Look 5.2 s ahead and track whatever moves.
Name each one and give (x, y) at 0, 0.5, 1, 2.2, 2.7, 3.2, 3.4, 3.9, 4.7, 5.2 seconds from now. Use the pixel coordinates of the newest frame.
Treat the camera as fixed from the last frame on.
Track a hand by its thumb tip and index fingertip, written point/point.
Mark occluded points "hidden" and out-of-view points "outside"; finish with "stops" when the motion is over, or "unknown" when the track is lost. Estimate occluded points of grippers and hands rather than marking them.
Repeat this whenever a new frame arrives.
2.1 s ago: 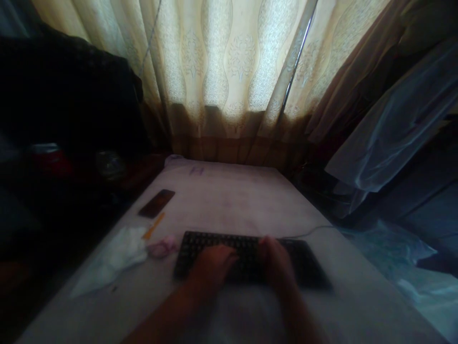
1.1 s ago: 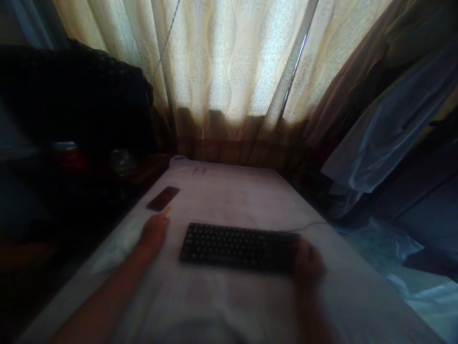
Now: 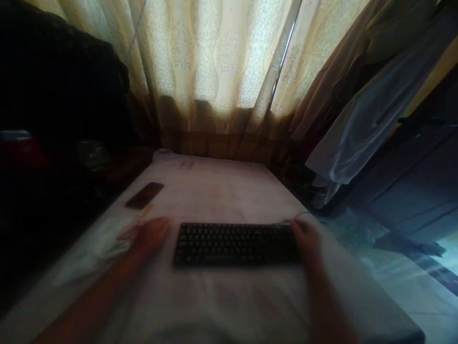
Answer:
wire keycap puller with black handle: hidden (219, 199) (201, 203) (197, 201) (199, 204) (203, 207) (202, 208) (201, 207) (194, 220) (194, 223)
left hand: (171, 223)/(174, 224) (179, 203)/(183, 202) (182, 204)/(186, 205) (187, 209)/(189, 213) (188, 211)/(190, 215) (190, 213)/(193, 215) (190, 214)/(193, 215) (179, 202)/(181, 205) stops
right hand: (290, 221)/(290, 221) (210, 199)/(213, 202) (193, 204)/(198, 208) (198, 202)/(198, 204) (196, 209)/(201, 200) (193, 211)/(194, 209) (193, 211)/(195, 210) (194, 212)/(193, 209) (190, 224)/(187, 220) (188, 226)/(186, 224)

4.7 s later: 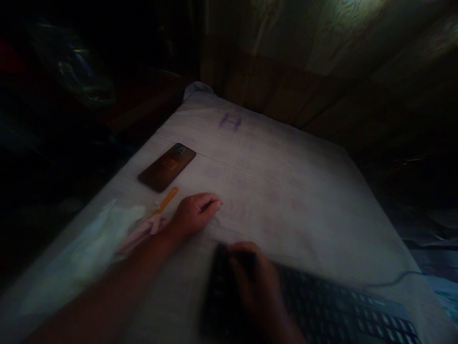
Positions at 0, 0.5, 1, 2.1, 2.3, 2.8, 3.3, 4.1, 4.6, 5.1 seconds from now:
wire keycap puller with black handle: (245, 256) (241, 256) (241, 256) (259, 248) (272, 249) (266, 221) (260, 224) (264, 217) (288, 224) (281, 218)
small black keycap: hidden hidden hidden hidden hidden (238, 220) (232, 221) (228, 214) (229, 176) (223, 155)
left hand: (218, 204)/(221, 206) (218, 204)/(221, 207) (218, 205)/(221, 208) (218, 204)/(221, 207) (218, 203)/(221, 207) (232, 223)/(237, 217) (232, 222)/(235, 218) (228, 215)/(229, 211) (226, 177)/(229, 177) (221, 153)/(222, 155)
right hand: (236, 259)/(231, 251) (230, 256)/(226, 250) (230, 255)/(225, 250) (238, 251)/(238, 248) (247, 248)/(248, 245) (245, 221)/(248, 218) (241, 223)/(241, 218) (256, 218)/(249, 222) (284, 231)/(280, 241) (276, 226)/(277, 238)

